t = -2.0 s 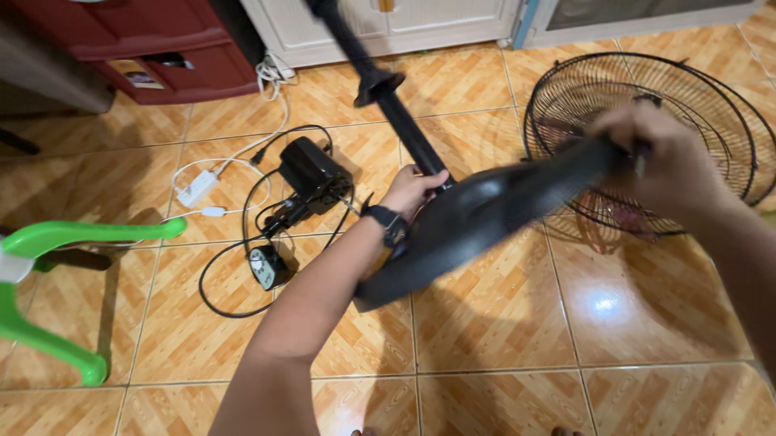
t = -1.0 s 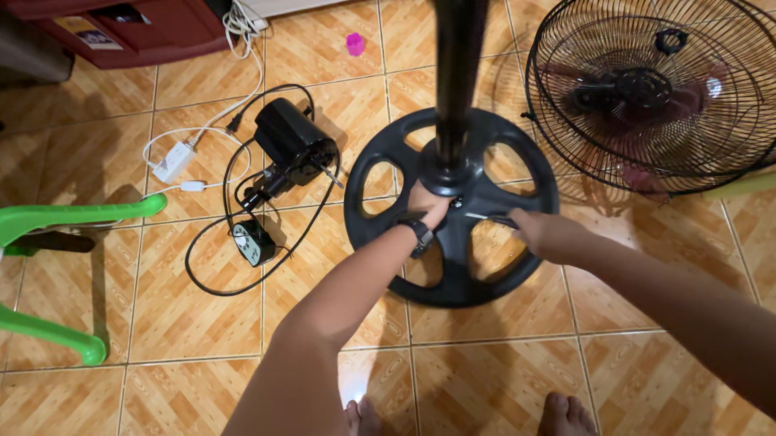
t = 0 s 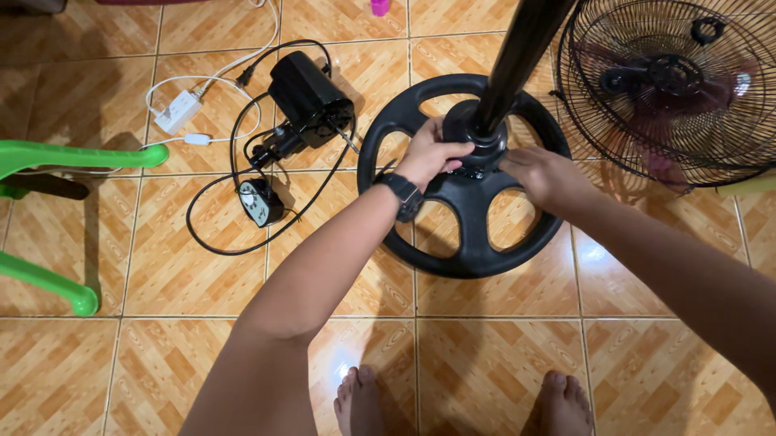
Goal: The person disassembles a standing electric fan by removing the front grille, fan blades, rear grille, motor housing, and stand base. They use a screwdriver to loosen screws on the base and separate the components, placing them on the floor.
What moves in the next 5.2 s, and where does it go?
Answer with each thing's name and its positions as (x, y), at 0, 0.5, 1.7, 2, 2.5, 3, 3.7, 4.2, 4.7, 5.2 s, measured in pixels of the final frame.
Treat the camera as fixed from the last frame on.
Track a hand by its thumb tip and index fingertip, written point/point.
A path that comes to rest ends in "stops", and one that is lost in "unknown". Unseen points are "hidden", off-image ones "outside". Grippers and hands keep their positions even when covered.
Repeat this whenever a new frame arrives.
black round pole collar: (474, 136) (476, 135) (483, 132) (484, 132) (483, 133) (492, 129) (486, 138) (482, 132) (491, 144) (522, 75)
left hand: (470, 146)/(457, 122) (459, 136)/(451, 113) (454, 124)/(457, 105) (455, 123)/(458, 104) (455, 123)/(459, 106) (464, 117)/(466, 99) (463, 109)/(470, 97) (454, 108)/(462, 103) (459, 171)/(461, 145) (495, 104)/(496, 50)
right hand: (518, 178)/(499, 165) (499, 179)/(503, 155) (498, 175)/(495, 163) (505, 158)/(505, 159) (500, 187)/(476, 182) (496, 161)/(504, 161) (487, 183)/(490, 174) (500, 162)/(509, 165) (514, 159)/(512, 159) (550, 114)/(541, 115)

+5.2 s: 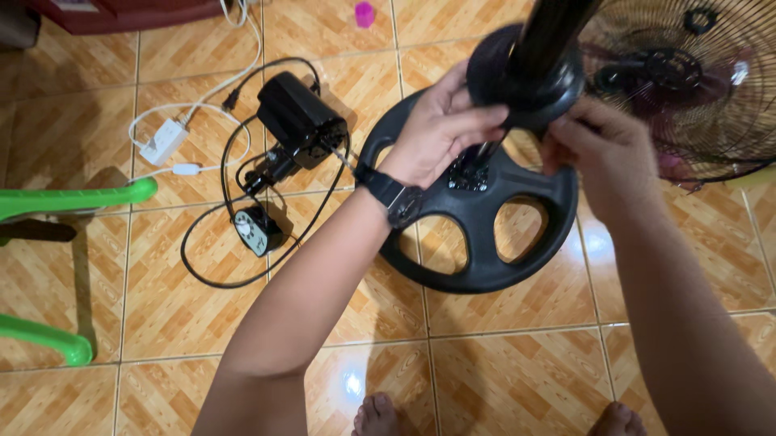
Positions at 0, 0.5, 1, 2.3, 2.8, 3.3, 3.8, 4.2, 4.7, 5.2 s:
black fan stand with round base: (470, 184) (475, 179) (479, 189) (478, 196) (475, 198) (473, 197) (475, 197) (477, 193) (448, 190) (454, 190)
black round pole collar: (524, 82) (554, 14) (494, 123) (496, 136) (496, 137) (500, 137) (508, 136) (498, 136) (472, 135) (470, 139)
black-handled screwdriver: hidden hidden (530, 187) (514, 175) (495, 182) (498, 182) (500, 181) (513, 196) (530, 216) (494, 186)
left hand: (498, 114)/(494, 58) (541, 71)/(517, 5) (507, 156)/(485, 136) (503, 172)/(494, 162) (505, 169)/(496, 161) (508, 164)/(498, 156) (508, 170)/(497, 172) (505, 159)/(489, 148) (464, 174)/(462, 153) (474, 163)/(471, 149)
right hand: (555, 121)/(545, 122) (588, 102)/(579, 94) (518, 192)/(521, 186) (504, 180)/(519, 165) (491, 177)/(498, 157) (488, 172)/(497, 144) (514, 164)/(506, 161) (515, 175)/(519, 173) (530, 198)/(527, 193) (491, 183)/(498, 176)

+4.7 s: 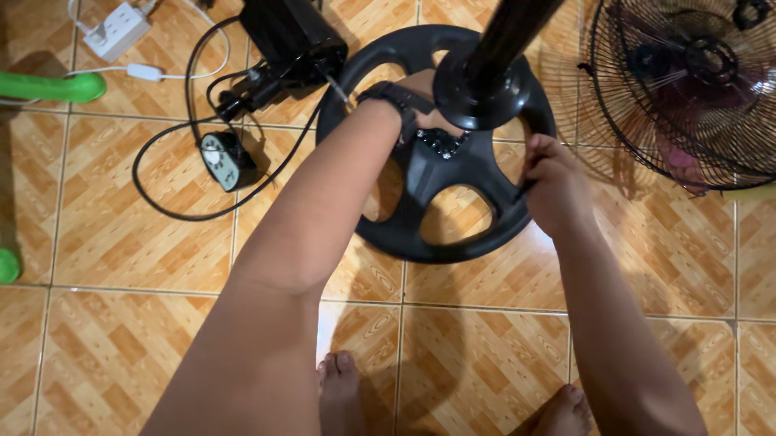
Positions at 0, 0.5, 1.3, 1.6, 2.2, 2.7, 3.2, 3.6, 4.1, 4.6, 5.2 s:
black round pole collar: (481, 90) (484, 89) (492, 91) (497, 88) (501, 84) (500, 80) (496, 88) (489, 88) (485, 99) (470, 100) (476, 101)
black-handled screwdriver: (525, 188) (497, 148) (479, 152) hidden hidden hidden hidden hidden hidden hidden hidden
left hand: (464, 132)/(465, 109) (480, 119)/(477, 104) (478, 114)/(477, 104) (479, 112)/(477, 102) (481, 113)/(479, 95) (471, 104)/(472, 94) (483, 112)/(477, 100) (428, 136)/(415, 153) (416, 135)/(421, 154) (414, 132)/(422, 138) (418, 140)/(421, 140)
right hand: (529, 169)/(528, 163) (494, 145)/(503, 139) (481, 140)/(491, 139) (487, 164)/(494, 157) (497, 174)/(467, 154) (491, 160)/(498, 159) (489, 150)/(484, 133) (476, 140)/(486, 128) (477, 133)/(490, 117) (481, 129)/(485, 113) (485, 127)/(491, 109)

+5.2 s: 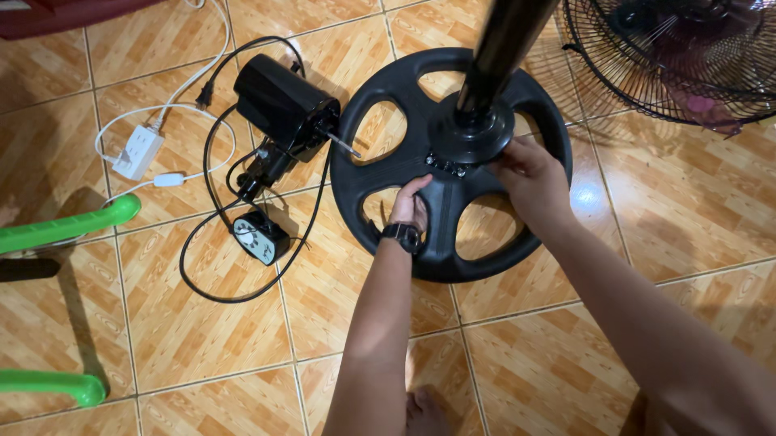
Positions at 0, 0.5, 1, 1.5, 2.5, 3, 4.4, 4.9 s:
black round pole collar: (472, 131) (470, 129) (461, 130) (451, 156) (450, 155) (446, 147) (459, 121) (458, 121)
black-handled screwdriver: hidden hidden (465, 202) (479, 244) (497, 126) (495, 143) (504, 178) (493, 176)
left hand: (426, 178)/(430, 175) (422, 179)/(425, 178) (422, 179)/(426, 177) (420, 179)/(429, 177) (440, 191)/(416, 148) (432, 180)/(431, 157) (466, 140)/(457, 130) (466, 139)/(455, 133)
right hand: (487, 167)/(488, 147) (493, 160)/(495, 140) (484, 176)/(485, 155) (468, 247)/(476, 239) (485, 146)/(480, 143) (479, 146)/(488, 138) (494, 183)/(498, 170) (486, 183)/(489, 165)

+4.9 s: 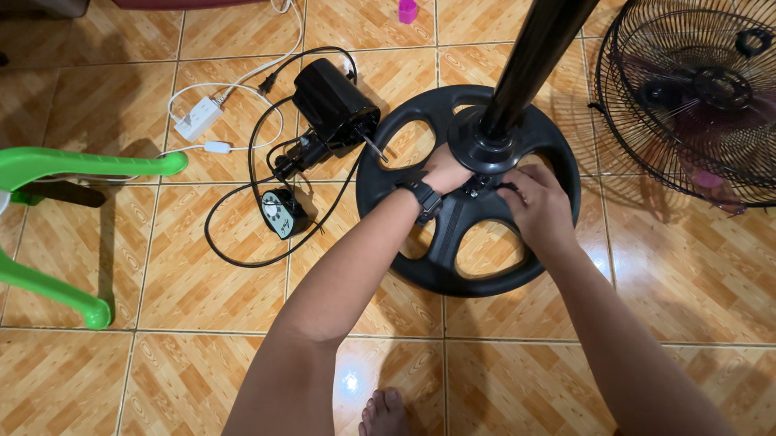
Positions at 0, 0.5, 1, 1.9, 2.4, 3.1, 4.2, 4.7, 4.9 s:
left hand: (490, 154)/(481, 150) (489, 154)/(482, 149) (492, 156)/(485, 148) (494, 157)/(487, 151) (490, 157)/(486, 150) (497, 172)/(492, 151) (486, 179)/(488, 163) (484, 180)/(486, 170) (484, 180)/(485, 172)
right hand: (499, 192)/(505, 176) (500, 192)/(504, 175) (502, 177)/(511, 159) (502, 174)/(513, 154) (502, 174)/(513, 150) (497, 174)/(506, 162) stops

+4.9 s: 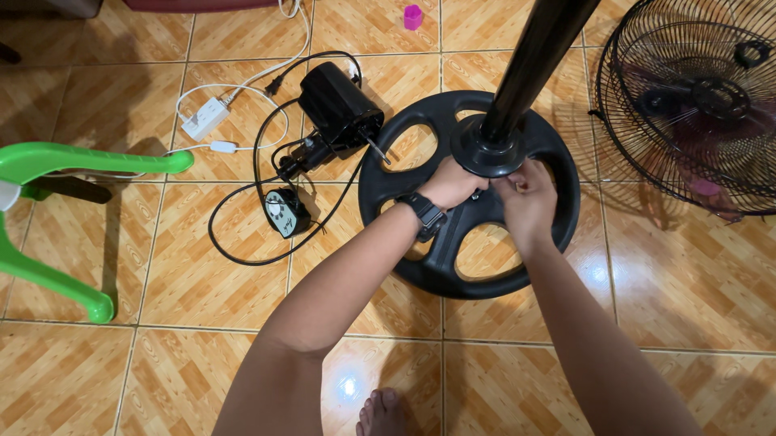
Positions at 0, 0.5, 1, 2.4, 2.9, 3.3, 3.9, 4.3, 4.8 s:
black round pole collar: (489, 148) (489, 147) (487, 147) (480, 173) stops
black-handled screwdriver: (509, 182) (512, 178) (503, 189) (489, 202) (486, 199) (492, 202) (494, 202) hidden hidden
left hand: (485, 183)/(487, 175) (486, 184)/(488, 174) (488, 183)/(490, 171) (447, 199)/(437, 189) (439, 191)/(438, 210) (442, 188)/(447, 198) (441, 188)/(450, 196) (441, 190)/(442, 201) (438, 187)/(452, 191)
right hand: (497, 179)/(505, 161) (503, 178)/(517, 153) (497, 192)/(499, 177) (474, 204)/(486, 202) (480, 200)/(483, 196) (475, 201)/(488, 200) (477, 199)/(486, 194) (480, 199)/(482, 193) (474, 197)/(484, 184)

